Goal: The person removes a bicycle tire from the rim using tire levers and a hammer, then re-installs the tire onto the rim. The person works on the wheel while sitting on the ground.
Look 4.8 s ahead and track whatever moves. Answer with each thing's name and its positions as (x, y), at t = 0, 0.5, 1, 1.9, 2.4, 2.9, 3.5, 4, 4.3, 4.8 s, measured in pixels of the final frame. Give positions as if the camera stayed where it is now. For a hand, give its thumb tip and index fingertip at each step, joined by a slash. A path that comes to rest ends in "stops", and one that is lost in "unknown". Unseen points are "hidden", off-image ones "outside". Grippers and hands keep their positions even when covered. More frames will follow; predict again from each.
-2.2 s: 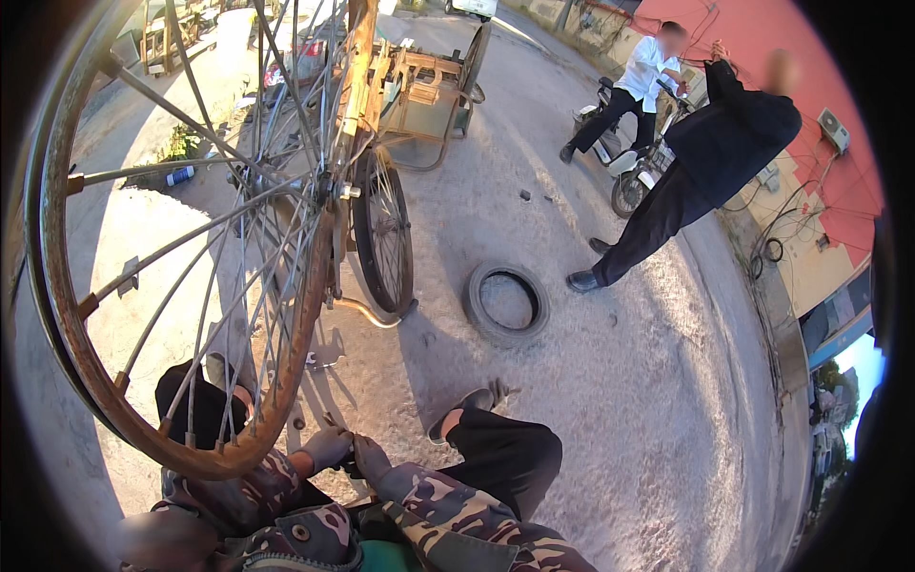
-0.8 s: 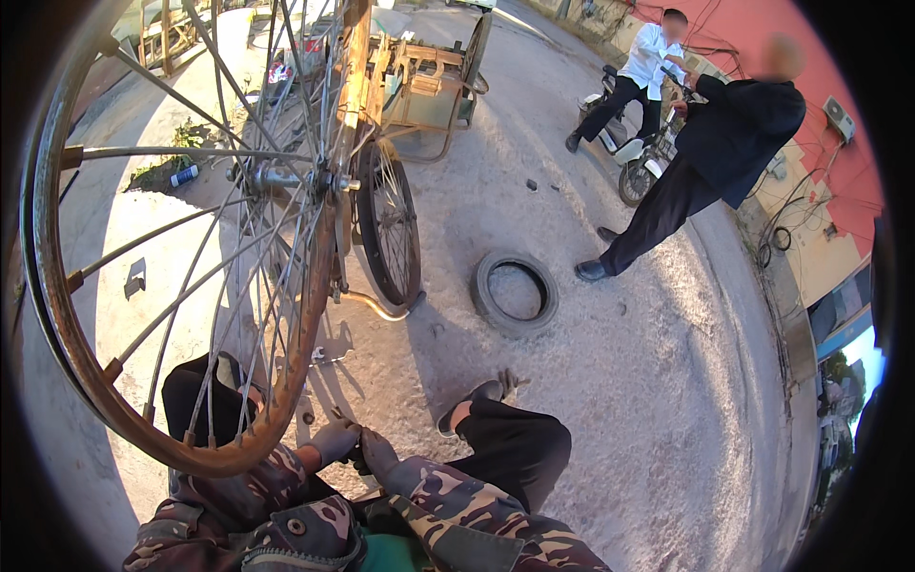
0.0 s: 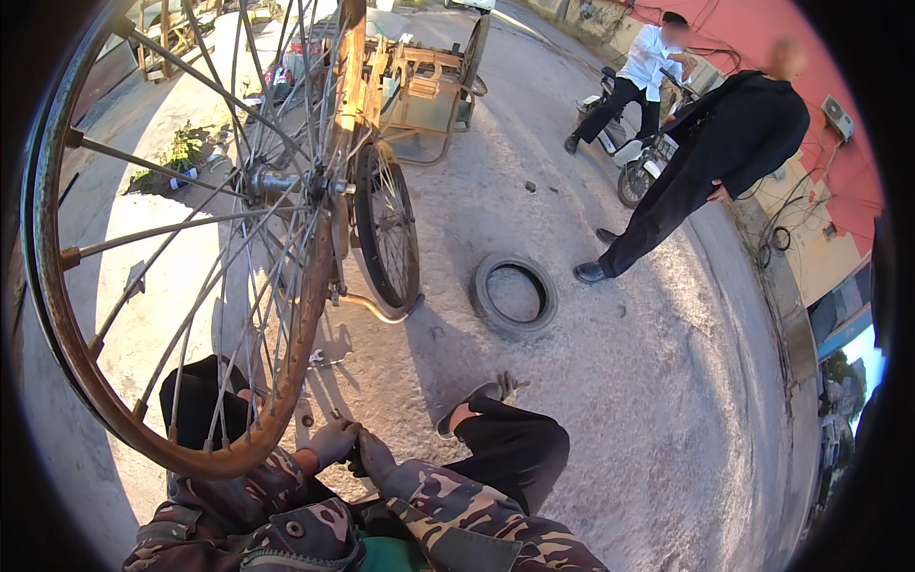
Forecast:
left hand: (357, 424)/(355, 431) (357, 426)/(356, 431) (355, 427)/(354, 429) (355, 427)/(355, 430) (353, 428)/(356, 429) (356, 429)/(357, 434) (353, 422)/(349, 416) (347, 423)/(338, 409) (341, 423)/(336, 412) (338, 410)/(323, 391)
right hand: (361, 427)/(348, 439) (360, 428)/(351, 439) (357, 426)/(349, 440) (356, 425)/(346, 440) (356, 426)/(347, 440) (357, 428)/(350, 440) (358, 422)/(348, 434) (350, 425)/(342, 435) (345, 425)/(336, 440) (334, 434)/(328, 437)

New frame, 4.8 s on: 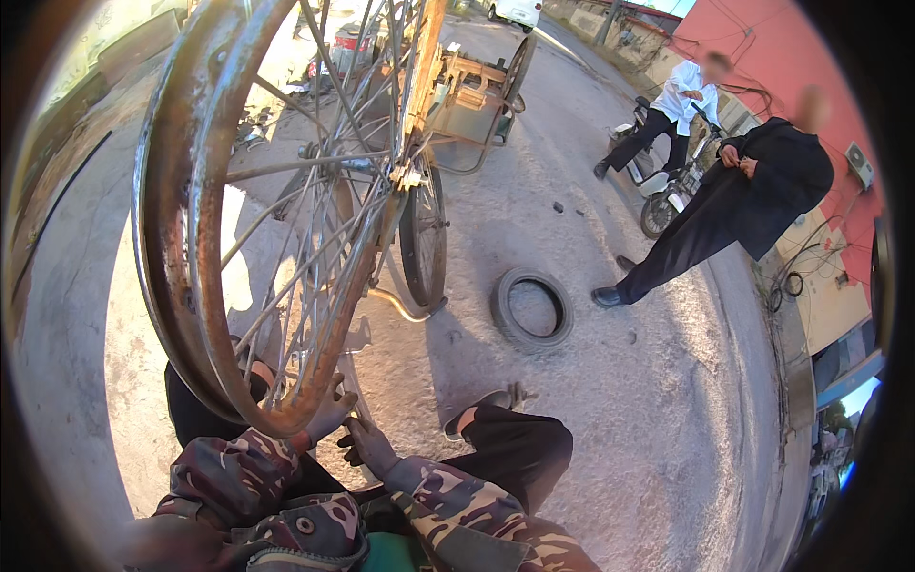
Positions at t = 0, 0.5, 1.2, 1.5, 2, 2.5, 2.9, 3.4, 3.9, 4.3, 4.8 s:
left hand: (356, 395)/(342, 375) (308, 339)/(322, 335) (320, 331)/(342, 321) unknown
right hand: (349, 419)/(340, 422) (335, 427)/(332, 429) (333, 430)/(330, 433) (333, 430)/(330, 432) (333, 431)/(332, 434) (332, 430)/(330, 433) (334, 429)/(333, 432) (340, 425)/(343, 421) (592, 314)/(666, 260) (689, 312)/(768, 249) (713, 362)/(787, 276)

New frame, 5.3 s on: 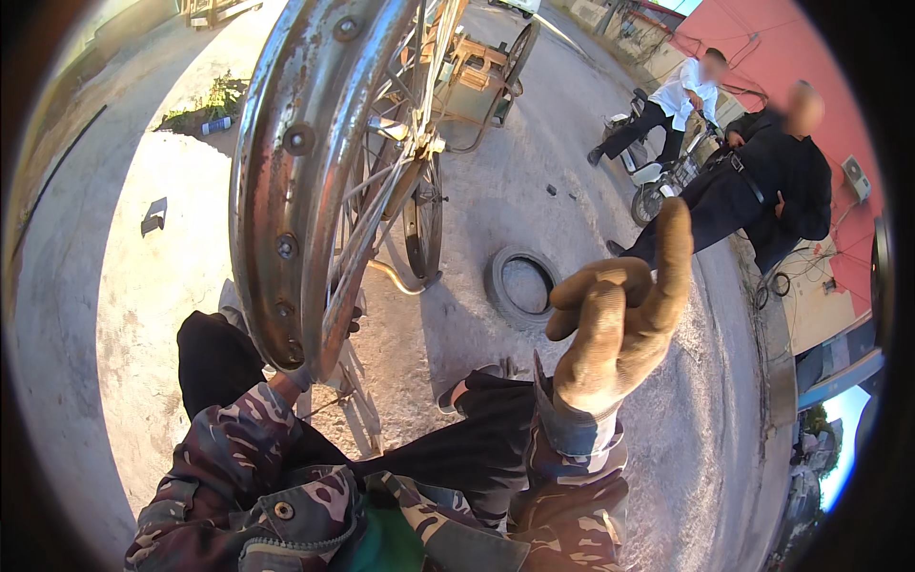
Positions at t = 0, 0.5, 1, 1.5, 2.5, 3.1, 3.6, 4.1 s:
right hand: (584, 289)/(654, 219) (362, 417)/(360, 394) (367, 412)/(366, 392) stops

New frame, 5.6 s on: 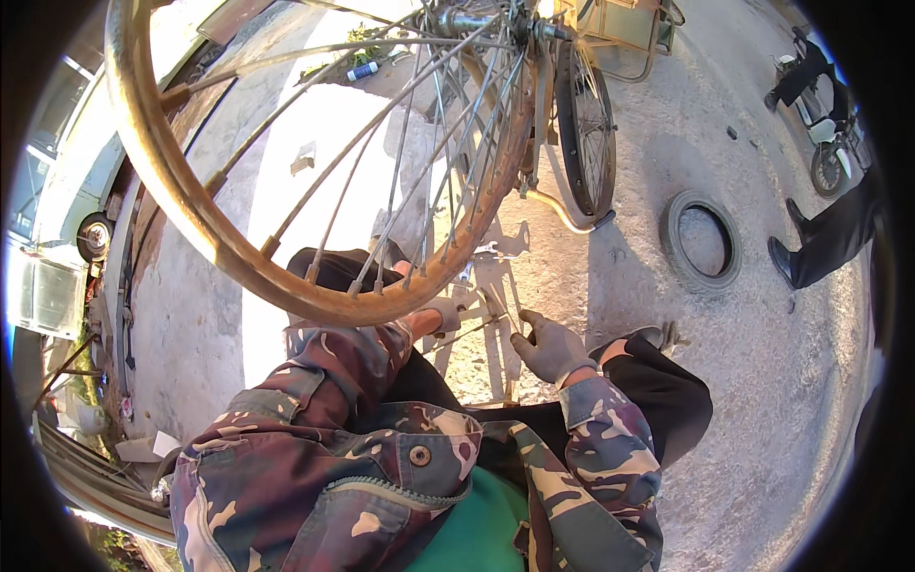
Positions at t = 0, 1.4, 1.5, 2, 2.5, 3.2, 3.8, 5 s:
T-handle socket wrench: (470, 330) (511, 300) (531, 293) (571, 297) (704, 181) (619, 147) (618, 166) (685, 167)
rusty spoked wheel rim: (386, 64) (386, 64) (386, 64) (386, 64) (386, 64) (408, 46) stops
left hand: (453, 323)/(441, 327) (510, 308)/(505, 307) (533, 303)/(524, 301) (584, 285)/(576, 280) (252, 453)/(137, 315) (231, 289)/(199, 118) (217, 282)/(202, 107) (394, 317)/(348, 210)
right hand: (514, 339)/(523, 315) (519, 359)/(527, 325) (539, 346)/(552, 311) (561, 351)/(545, 338) (670, 268)/(612, 272) (600, 238)/(553, 255) (593, 250)/(547, 270) (612, 255)/(565, 272)

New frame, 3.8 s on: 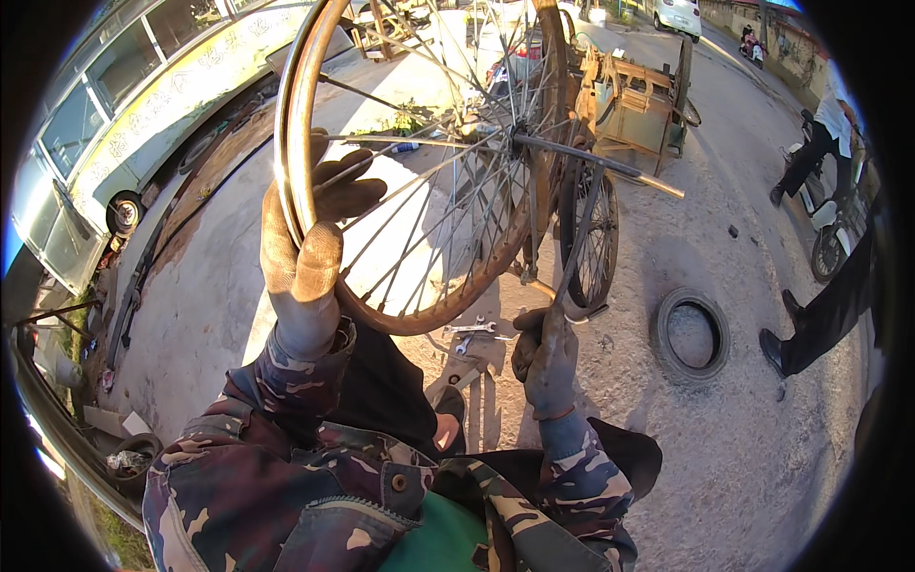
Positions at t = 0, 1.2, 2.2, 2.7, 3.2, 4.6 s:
T-handle socket wrench: (579, 240) (632, 240) (622, 237) (605, 238) (635, 255) (597, 341)
left hand: (321, 225)/(314, 141) (395, 320)/(380, 244) (432, 327)/(417, 278) (444, 326)/(433, 286) (456, 332)/(450, 302) (460, 417)/(471, 409)
right hand: (559, 309)/(522, 326) (573, 313)/(536, 328) (564, 317)/(528, 332) (565, 317)/(530, 330) (568, 319)/(531, 329) (581, 353)/(567, 355)

